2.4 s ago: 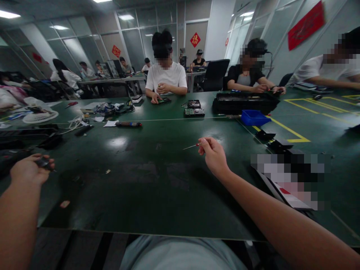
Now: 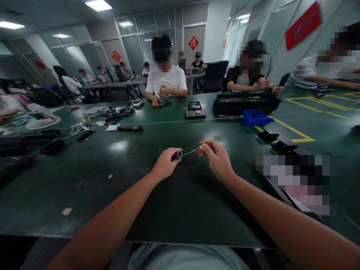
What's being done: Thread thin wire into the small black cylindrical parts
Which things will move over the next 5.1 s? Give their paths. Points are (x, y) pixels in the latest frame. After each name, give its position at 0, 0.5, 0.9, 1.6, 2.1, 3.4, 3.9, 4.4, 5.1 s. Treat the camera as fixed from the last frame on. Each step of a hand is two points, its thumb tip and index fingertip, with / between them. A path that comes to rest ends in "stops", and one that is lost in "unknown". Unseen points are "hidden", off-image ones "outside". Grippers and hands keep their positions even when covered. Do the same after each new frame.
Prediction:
left hand: (180, 159)/(183, 150) (181, 159)/(184, 150) (181, 159)/(183, 149) (180, 158)/(183, 149) (180, 159)/(183, 150) (179, 160)/(183, 151) (179, 160)/(183, 152) (181, 154)/(178, 149) (186, 162)/(184, 162)
right hand: (202, 144)/(199, 144) (200, 145)/(198, 145) (198, 145)/(200, 154) (199, 147)/(194, 150) (199, 147)/(195, 148) (203, 142)/(200, 147) stops

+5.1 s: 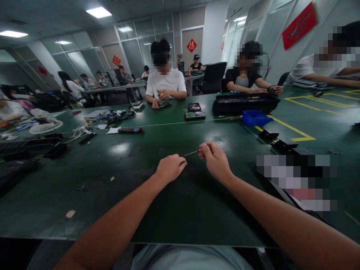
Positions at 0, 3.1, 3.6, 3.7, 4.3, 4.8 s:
small black cylindrical part with silver rim: (181, 163) hidden (43, 176) (43, 176) (57, 164) (141, 150)

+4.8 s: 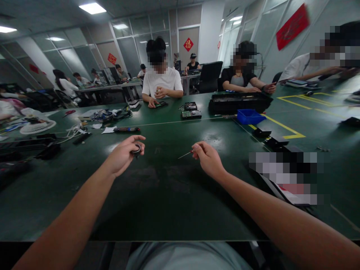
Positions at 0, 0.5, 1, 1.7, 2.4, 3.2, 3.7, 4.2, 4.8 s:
small black cylindrical part with silver rim: (136, 149) (177, 160) (170, 154) stops
left hand: (139, 149)/(144, 139) (179, 166)/(181, 149) (172, 158)/(175, 148) (173, 158)/(176, 149) stops
right hand: (194, 144)/(192, 150) (193, 146)/(191, 148) (196, 145)/(193, 147) (191, 149)/(188, 148) (193, 145)/(191, 149) (189, 150)/(190, 152) stops

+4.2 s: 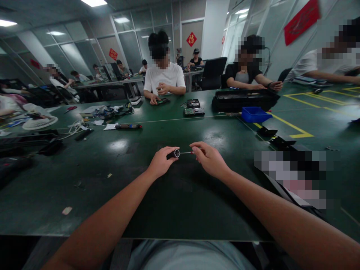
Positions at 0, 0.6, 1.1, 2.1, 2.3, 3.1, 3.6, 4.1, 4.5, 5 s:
right hand: (193, 148)/(189, 147) (194, 146)/(194, 146) (202, 139)/(200, 145) (192, 147)/(196, 151) (193, 149)/(192, 149) (195, 149)/(191, 147) (195, 147)/(191, 147) (194, 148)/(191, 147) (194, 148)/(192, 146) (201, 138)/(199, 145)

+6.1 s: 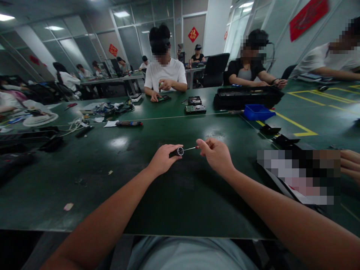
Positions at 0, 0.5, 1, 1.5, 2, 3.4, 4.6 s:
left hand: (180, 157)/(183, 146) (179, 156)/(182, 146) (180, 157)/(183, 147) (179, 154)/(183, 144) (178, 154)/(182, 145) (181, 161)/(182, 156) unknown
right hand: (196, 140)/(200, 150) (196, 145)/(194, 146) (197, 144)/(193, 148) (202, 138)/(199, 141) (205, 136)/(203, 141) (202, 139)/(200, 143) (201, 140)/(199, 143)

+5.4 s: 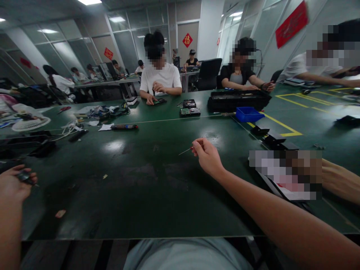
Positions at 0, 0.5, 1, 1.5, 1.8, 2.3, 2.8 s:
small black cylindrical part with silver rim: (26, 178) (25, 177) (25, 176) (38, 164) (68, 148) (135, 140) (175, 154)

